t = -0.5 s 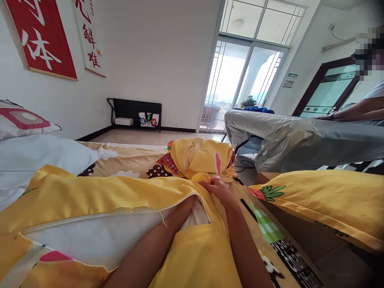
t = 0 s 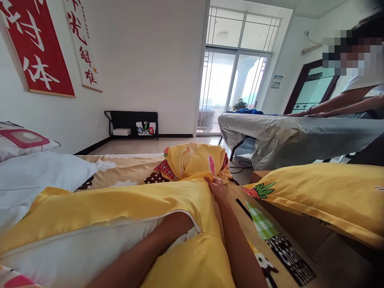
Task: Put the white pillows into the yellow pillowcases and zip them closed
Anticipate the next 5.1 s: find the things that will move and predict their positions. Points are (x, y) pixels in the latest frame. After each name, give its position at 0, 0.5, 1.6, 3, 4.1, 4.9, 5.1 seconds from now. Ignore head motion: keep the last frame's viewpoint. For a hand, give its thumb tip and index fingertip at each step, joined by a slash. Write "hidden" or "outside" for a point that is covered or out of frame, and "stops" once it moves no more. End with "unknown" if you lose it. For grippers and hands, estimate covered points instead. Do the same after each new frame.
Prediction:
yellow pillowcase: (129, 208) (127, 207) (103, 229) (117, 231) (130, 252) (126, 227) (129, 216)
white pillow: (94, 246) (85, 245) outside outside outside outside (97, 280)

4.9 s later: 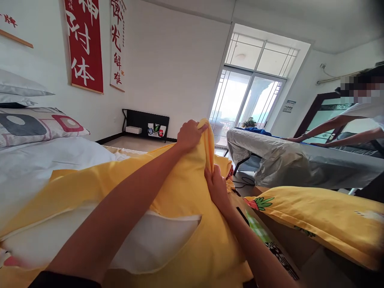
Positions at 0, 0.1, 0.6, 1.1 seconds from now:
yellow pillowcase: (159, 202) (159, 195) (156, 190) (147, 215)
white pillow: (141, 238) (139, 231) (149, 216) (148, 198)
left hand: (207, 125)/(197, 133) (196, 123)/(188, 131) (194, 140)/(187, 144) (188, 167)/(189, 161)
right hand: (207, 172)/(207, 171) (208, 181)/(211, 175) (205, 201)/(204, 209) (204, 213)/(201, 218)

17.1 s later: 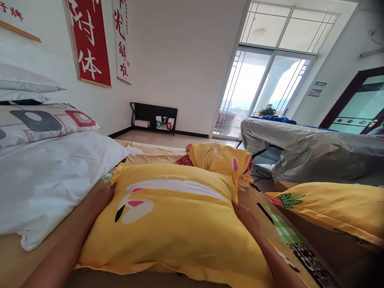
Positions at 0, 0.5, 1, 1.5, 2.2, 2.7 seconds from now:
yellow pillowcase: (174, 216) (176, 215) (174, 214) (176, 217) (181, 215) (183, 205)
white pillow: (175, 187) (180, 183) (175, 188) (177, 193) (184, 184) (188, 174)
right hand: (232, 203)/(233, 212) (199, 190)/(193, 187) (201, 198)/(193, 199) (204, 198)/(197, 197) (230, 198)/(235, 207) (228, 184)/(227, 189)

